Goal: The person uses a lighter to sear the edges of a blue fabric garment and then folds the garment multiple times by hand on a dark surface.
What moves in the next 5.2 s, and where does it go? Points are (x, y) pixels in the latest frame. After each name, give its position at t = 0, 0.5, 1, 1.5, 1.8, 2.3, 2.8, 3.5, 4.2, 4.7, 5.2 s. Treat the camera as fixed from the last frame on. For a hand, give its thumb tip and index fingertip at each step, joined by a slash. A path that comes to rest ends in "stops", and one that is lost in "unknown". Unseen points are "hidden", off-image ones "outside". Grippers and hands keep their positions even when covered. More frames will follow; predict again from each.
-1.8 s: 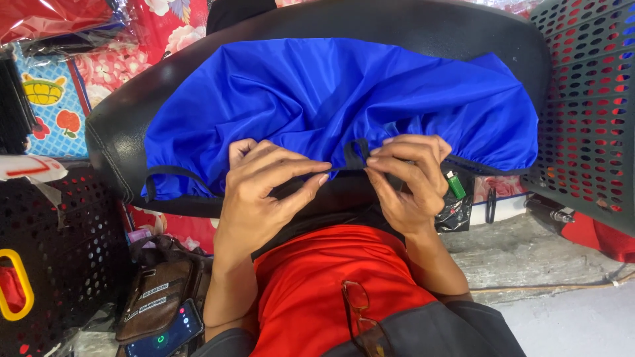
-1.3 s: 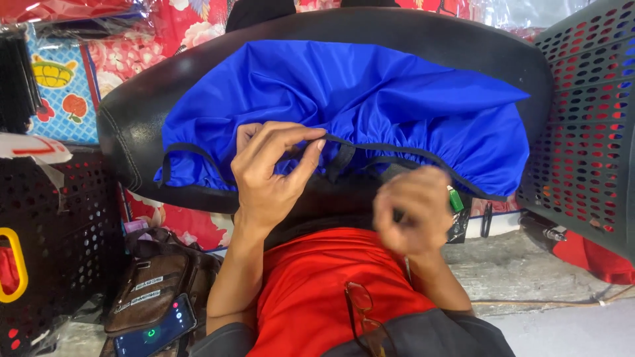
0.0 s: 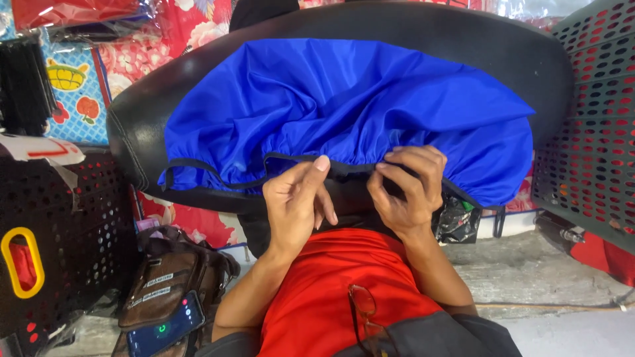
blue fabric cover with black elastic trim: (347, 111) (347, 111) (339, 112) (344, 113) (360, 112) (360, 120) (344, 113) (328, 120) (319, 117) (314, 116) (317, 111)
left hand: (319, 165)/(337, 182) (339, 172)/(339, 170) (277, 165)/(295, 170) (307, 185)/(294, 191) (321, 133)/(325, 144) (254, 146)/(257, 164) (314, 159)/(305, 159) (241, 120)/(248, 152) (293, 162)/(298, 148) (262, 144)/(259, 150) (277, 183)/(292, 168)
right hand: (380, 154)/(377, 161) (387, 156)/(382, 162) (439, 148)/(438, 152) (454, 142)/(452, 168) (433, 170)/(453, 181) (487, 170)/(483, 188) (431, 174)/(438, 163) (495, 146)/(492, 172) (435, 159)/(438, 157) (434, 169)/(436, 175) (449, 161)/(452, 168)

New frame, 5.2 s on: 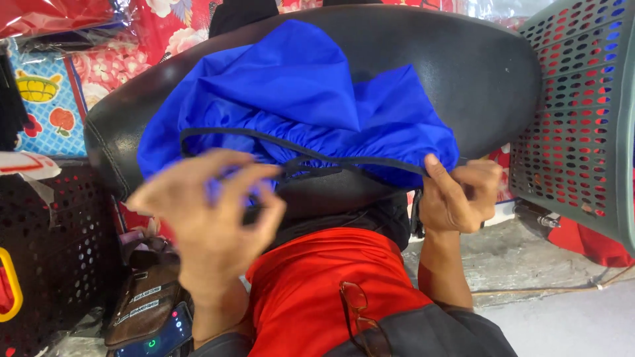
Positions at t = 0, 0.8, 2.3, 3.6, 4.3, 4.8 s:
blue fabric cover with black elastic trim: (296, 111) (300, 112) (287, 119) (284, 88) (296, 116) (284, 108)
left hand: (258, 183)/(271, 168) (223, 142)/(241, 149) (246, 149)/(231, 185) (307, 134)/(287, 111) (310, 183)/(307, 170) (368, 180)/(368, 167)
right hand: (426, 154)/(429, 160) (437, 148)/(433, 162) (449, 152)/(447, 180) (433, 141)/(448, 149) (520, 110)/(539, 126) (352, 195)/(374, 157)

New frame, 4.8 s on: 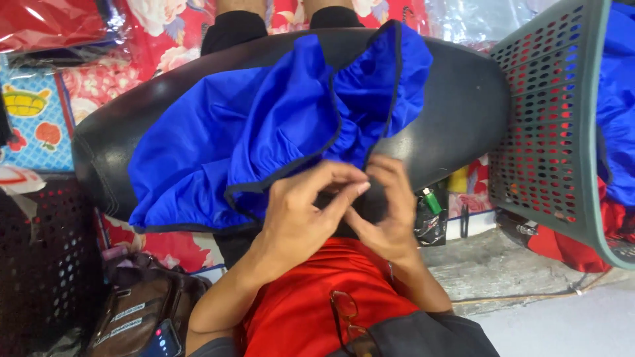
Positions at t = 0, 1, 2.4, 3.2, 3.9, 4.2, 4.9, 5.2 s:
blue fabric cover with black elastic trim: (278, 124) (506, 83) (350, 132) (335, 125) (320, 126) (329, 122) (345, 122) (353, 119)
left hand: (359, 191)/(359, 179) (388, 257)/(382, 221) (183, 147)/(183, 179) (215, 168)/(212, 162) (100, 172)/(133, 200) (193, 156)/(195, 178) (340, 186)/(340, 173) (347, 161)/(343, 171)
right hand: (343, 206)/(364, 169) (556, 156)/(582, 134) (392, 116)/(399, 137) (376, 154)/(385, 174) (408, 169)/(398, 173) (374, 155)/(375, 167) (420, 184)/(419, 175) (415, 163)/(412, 171)

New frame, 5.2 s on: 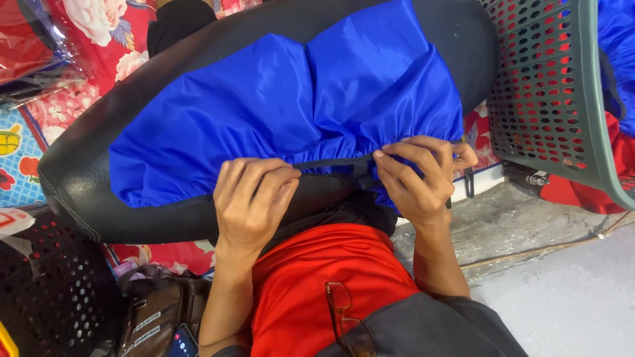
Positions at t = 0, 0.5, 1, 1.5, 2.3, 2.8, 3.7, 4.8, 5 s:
blue fabric cover with black elastic trim: (298, 111) (288, 111) (275, 112) (268, 113) (233, 122) (239, 128) (231, 142) (237, 132) (242, 131)
left hand: (298, 160)/(296, 171) (241, 176)/(252, 192) (244, 165)/(248, 186) (237, 154)/(247, 175) (205, 158)/(218, 176) (202, 167)/(209, 174) (129, 202)/(123, 216) (92, 204)/(78, 219) (154, 188)/(142, 187)
right hand: (378, 146)/(375, 155) (373, 147)/(370, 158) (347, 140)/(340, 154) (312, 169)/(309, 154) (314, 230)/(301, 171) (326, 143)/(315, 150) (351, 131)/(349, 143) (357, 116)/(356, 128) (331, 136)/(326, 139)

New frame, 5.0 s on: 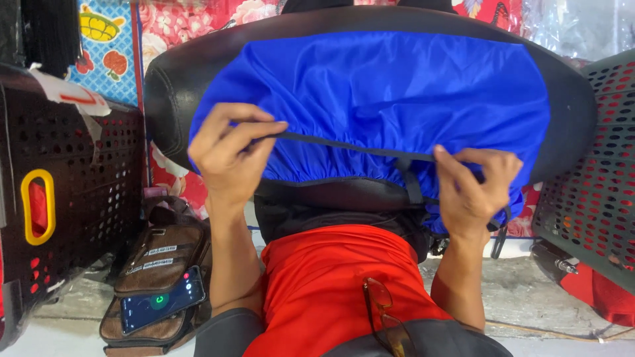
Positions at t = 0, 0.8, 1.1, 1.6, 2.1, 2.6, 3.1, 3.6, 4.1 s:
left hand: (279, 126)/(278, 120) (400, 168)/(398, 160) (421, 152)/(407, 187) (414, 156)/(423, 157) (429, 180)/(434, 169) (450, 199)/(438, 182) (388, 150)/(392, 144) (369, 145)/(367, 141) (245, 176)/(237, 168)
right hand: (438, 151)/(438, 152) (433, 191)/(437, 189) (406, 199)/(410, 193) (474, 213)/(484, 210) (497, 171)/(498, 171) (516, 169)/(516, 173) (521, 190)/(530, 201) (534, 188)/(553, 213) (552, 190)/(582, 198)

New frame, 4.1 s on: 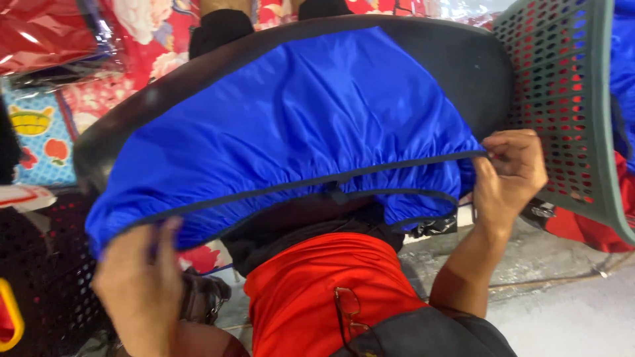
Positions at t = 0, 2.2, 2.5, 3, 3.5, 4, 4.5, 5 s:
blue fabric cover with black elastic trim: (288, 134) (264, 93) (257, 98) (283, 106) (295, 102) (286, 109) (285, 108) (276, 107)
left hand: (174, 229)/(163, 224) (75, 232)/(63, 218) (76, 219)/(58, 230) (54, 243)/(41, 260) (90, 231)/(64, 245) (95, 237)/(68, 243) (98, 245)/(76, 251) (105, 246)/(104, 237)
right hand: (468, 146)/(492, 146) (540, 90)/(535, 85) (502, 127)/(516, 121) (524, 115)/(530, 123) (402, 154)/(400, 154) (295, 180)/(285, 175) (293, 176)/(289, 176) (290, 171)/(285, 178)

